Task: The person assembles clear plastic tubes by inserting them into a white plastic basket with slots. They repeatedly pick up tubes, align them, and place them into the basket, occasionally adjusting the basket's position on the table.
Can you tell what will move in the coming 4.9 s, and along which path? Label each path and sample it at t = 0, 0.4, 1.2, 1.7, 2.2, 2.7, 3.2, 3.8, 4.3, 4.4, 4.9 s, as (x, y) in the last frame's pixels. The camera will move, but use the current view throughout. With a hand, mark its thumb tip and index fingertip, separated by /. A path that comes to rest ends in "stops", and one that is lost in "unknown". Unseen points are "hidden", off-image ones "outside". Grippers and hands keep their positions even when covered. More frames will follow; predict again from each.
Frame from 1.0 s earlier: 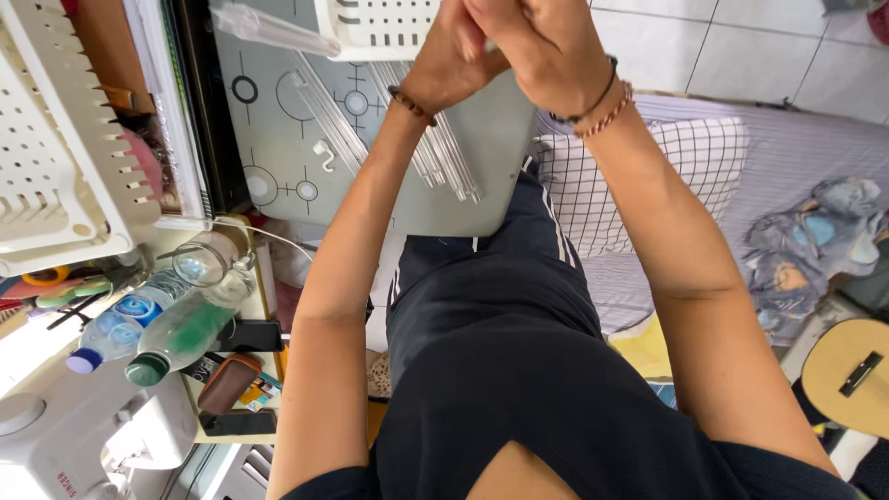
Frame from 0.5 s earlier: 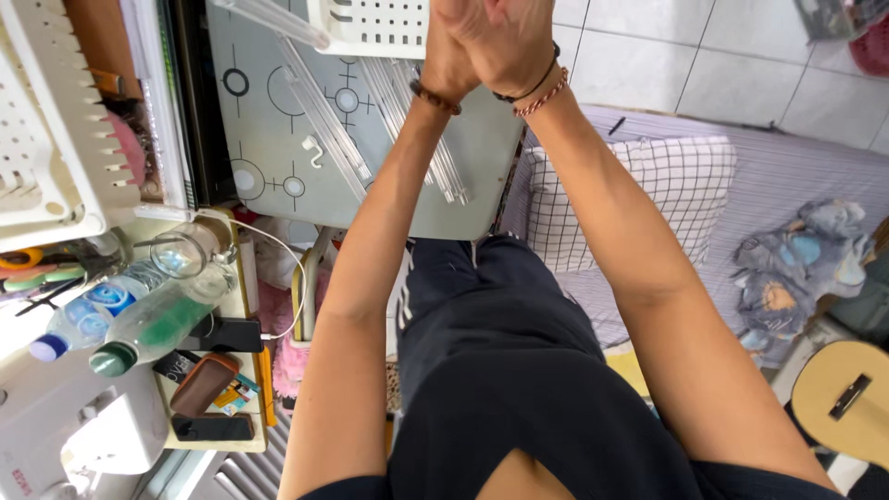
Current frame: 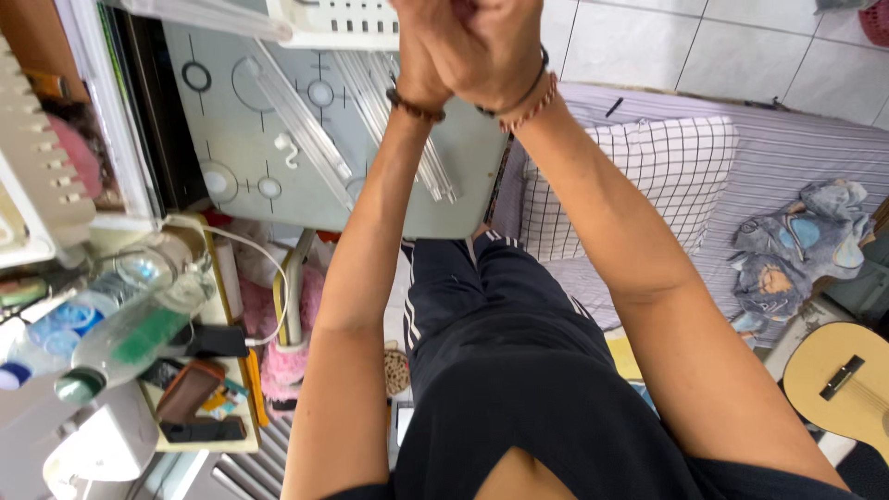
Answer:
white slotted plastic basket: (354, 17) outside (383, 1) outside outside outside outside outside outside outside outside
clear plastic tube: (215, 17) (215, 17) hidden hidden hidden (234, 58) outside (388, 8) outside (450, 9) (513, 53)
left hand: (476, 15)/(480, 8) (483, 29)/(467, 11) (347, 52)/(325, 23) (343, 83)/(327, 75) (347, 99)/(314, 89) (315, 77)/(303, 38) (361, 110)/(317, 48) (394, 71)/(369, 28) (403, 101)/(362, 35) (404, 80)/(390, 27) (455, 33)/(452, 50)
right hand: outside/(415, 11) outside (150, 27)/(232, 85) (187, 79)/(241, 95) (194, 95)/(266, 109) (185, 22)/(249, 71) outside outside outside/(398, 63) (391, 22)/(425, 73) (461, 18)/(474, 54)

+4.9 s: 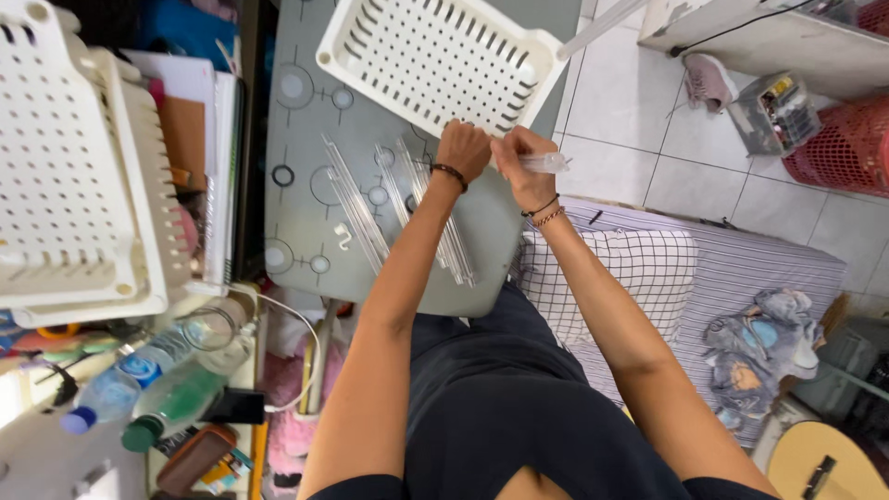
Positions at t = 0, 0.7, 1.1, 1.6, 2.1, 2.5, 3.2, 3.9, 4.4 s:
white slotted plastic basket: (442, 58) (448, 79) (445, 76) (437, 72) (430, 58) (438, 63) (428, 64) stops
clear plastic tube: (535, 162) (535, 168) (533, 177) (615, 100) (549, 71) (527, 104) (521, 132) (507, 153) (501, 163)
left hand: (479, 146)/(476, 157) (478, 149)/(475, 159) (478, 151)/(471, 162) (466, 158)/(475, 151) (490, 165)/(490, 150) (490, 169)/(484, 151) stops
right hand: (500, 139)/(506, 161) (491, 165)/(514, 175) (495, 150)/(514, 176) (575, 85)/(581, 125) (487, 113)/(501, 139) (505, 127)/(517, 97) (510, 146)/(515, 128) (512, 159)/(493, 145) (505, 165)/(487, 156)

